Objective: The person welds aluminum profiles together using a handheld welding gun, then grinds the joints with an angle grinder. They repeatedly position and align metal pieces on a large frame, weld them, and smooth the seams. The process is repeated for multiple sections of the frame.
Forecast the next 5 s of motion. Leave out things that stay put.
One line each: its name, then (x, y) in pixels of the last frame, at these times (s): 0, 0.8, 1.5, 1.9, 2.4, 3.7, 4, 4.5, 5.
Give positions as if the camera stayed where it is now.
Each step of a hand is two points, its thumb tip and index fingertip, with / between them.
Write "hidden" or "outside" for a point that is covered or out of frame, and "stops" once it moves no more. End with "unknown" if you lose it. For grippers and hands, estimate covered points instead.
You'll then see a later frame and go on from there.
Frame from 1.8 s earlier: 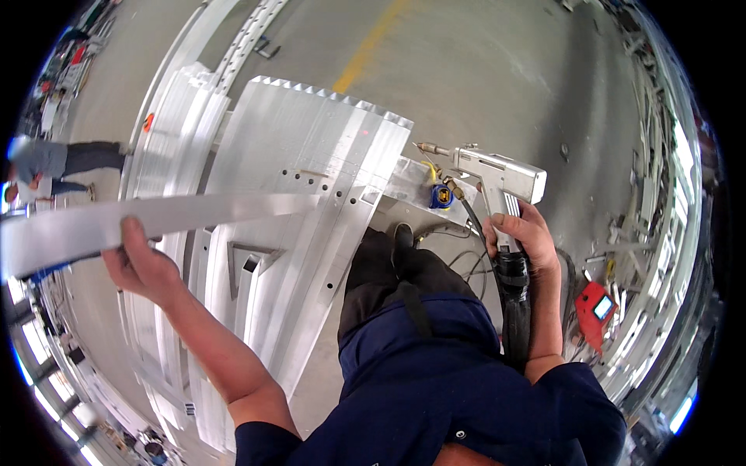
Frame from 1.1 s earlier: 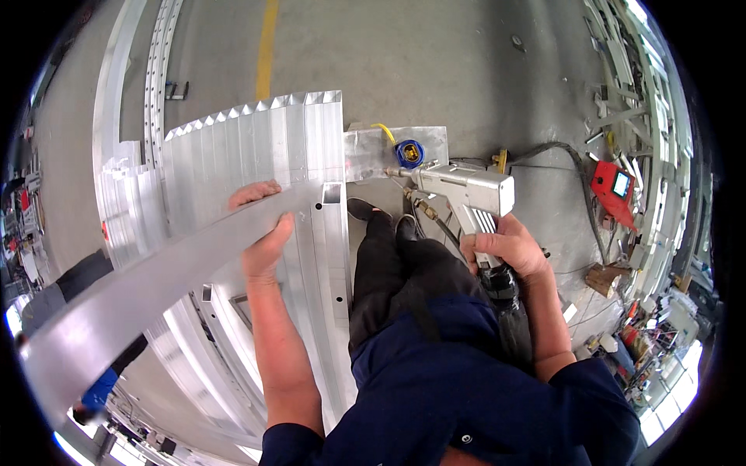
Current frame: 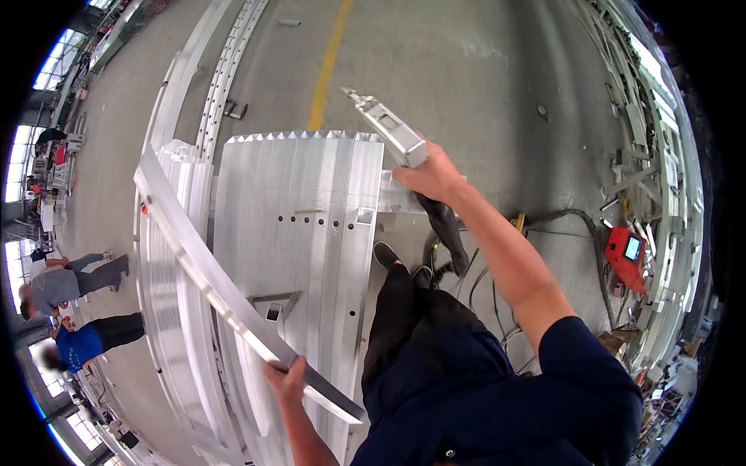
aluminum square tube with a drilled hole: (227, 303) (315, 261) (574, 280) (650, 348) (662, 361) (574, 401) (566, 390) (562, 403) (576, 416)
silver handheld welding gun: (396, 134) (356, 125) (577, 175) hidden hidden hidden hidden hidden hidden
orange angle grinder: hidden hidden (539, 320) (539, 320) (539, 320) (539, 320) (536, 319) (547, 337) (565, 416)
left hand: (300, 358)/(285, 349) (353, 355)/(325, 348) (407, 356)/(381, 339) (511, 339)/(522, 310) (596, 323)/(612, 301) (573, 380)/(577, 383) (559, 389)/(565, 389) (557, 390)/(562, 394) (585, 400)/(575, 400)
right hand: (399, 171)/(403, 139) (369, 156)/(383, 145) (602, 214)/(585, 201) (647, 317)/(638, 302) (644, 329)/(634, 319) (556, 347)/(549, 348) (541, 316)/(537, 320) (551, 335)/(541, 337) (568, 423)/(562, 419)

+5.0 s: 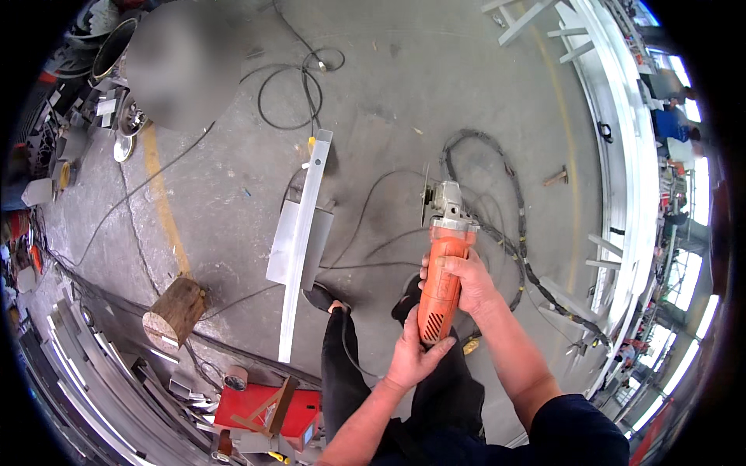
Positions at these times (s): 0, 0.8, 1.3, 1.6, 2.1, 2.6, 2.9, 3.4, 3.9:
aluminum square tube with a drilled hole: (300, 245) (300, 206) (296, 208) (295, 209) (296, 210) (297, 213) (297, 215) (300, 220) (298, 229)
orange angle grinder: (444, 266) (395, 175) (367, 176) (374, 181) (377, 183) (365, 179) (371, 182) (393, 189) (430, 243)
left hand: (451, 343)/(419, 305) (322, 218)/(297, 201) (317, 223)/(298, 208) stops
right hand: (448, 264)/(433, 246) (385, 181)/(378, 170) (355, 182)/(359, 171) (362, 188)/(365, 177) (363, 189)/(367, 178) (355, 187)/(360, 173) (358, 189)/(363, 175) (380, 193)/(381, 183) (424, 231)/(424, 231)

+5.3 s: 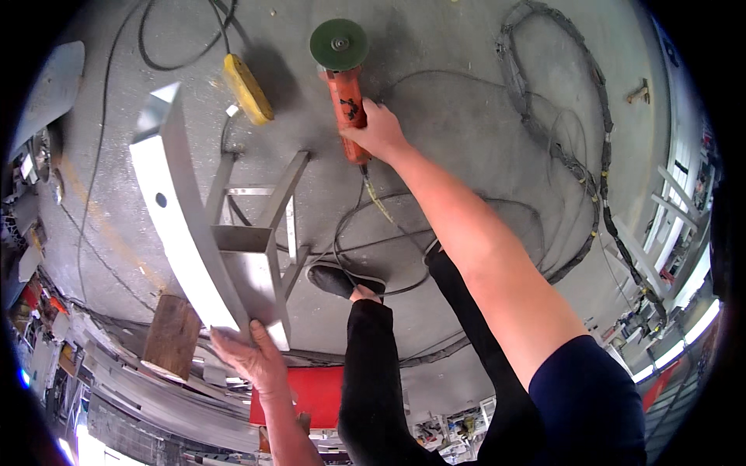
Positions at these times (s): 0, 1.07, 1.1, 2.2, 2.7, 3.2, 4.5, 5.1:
aluminum square tube with a drilled hole: (196, 262) hidden hidden hidden hidden (699, 310) (696, 343) (685, 338)
right hand: (344, 138)/(360, 112) (628, 416)/(640, 391) (632, 414)/(642, 395) (679, 348)/(676, 343) (669, 307)/(666, 305) (670, 301)/(671, 297) stops

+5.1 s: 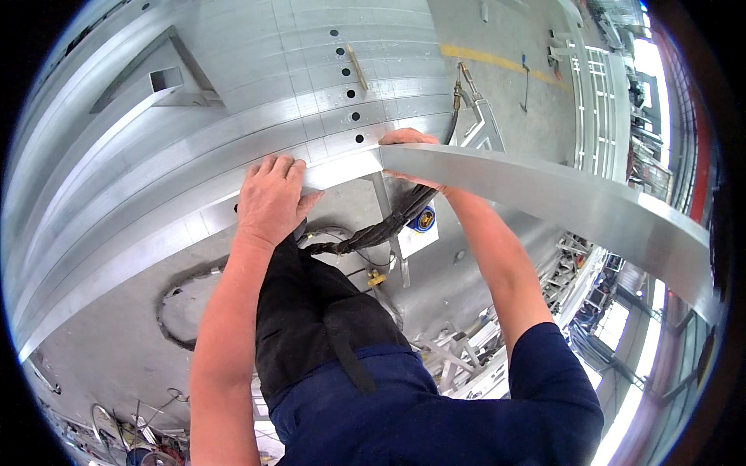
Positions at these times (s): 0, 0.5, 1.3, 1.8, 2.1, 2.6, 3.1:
aluminum square tube with a drilled hole: (525, 186) (517, 217) (499, 239) (499, 241) (495, 237) (497, 202) (496, 196)
left hand: (316, 192)/(299, 166) (316, 198)/(298, 168) (314, 201)/(299, 168) (371, 188)/(369, 157) (383, 188)/(386, 158) (386, 181)/(391, 148) (386, 179)/(392, 146)
right hand: (390, 171)/(383, 148) (391, 171)/(382, 147) (392, 167)/(380, 149) (387, 170)/(379, 156) (394, 180)/(387, 165) (398, 179)/(392, 157) (394, 176)/(389, 156)

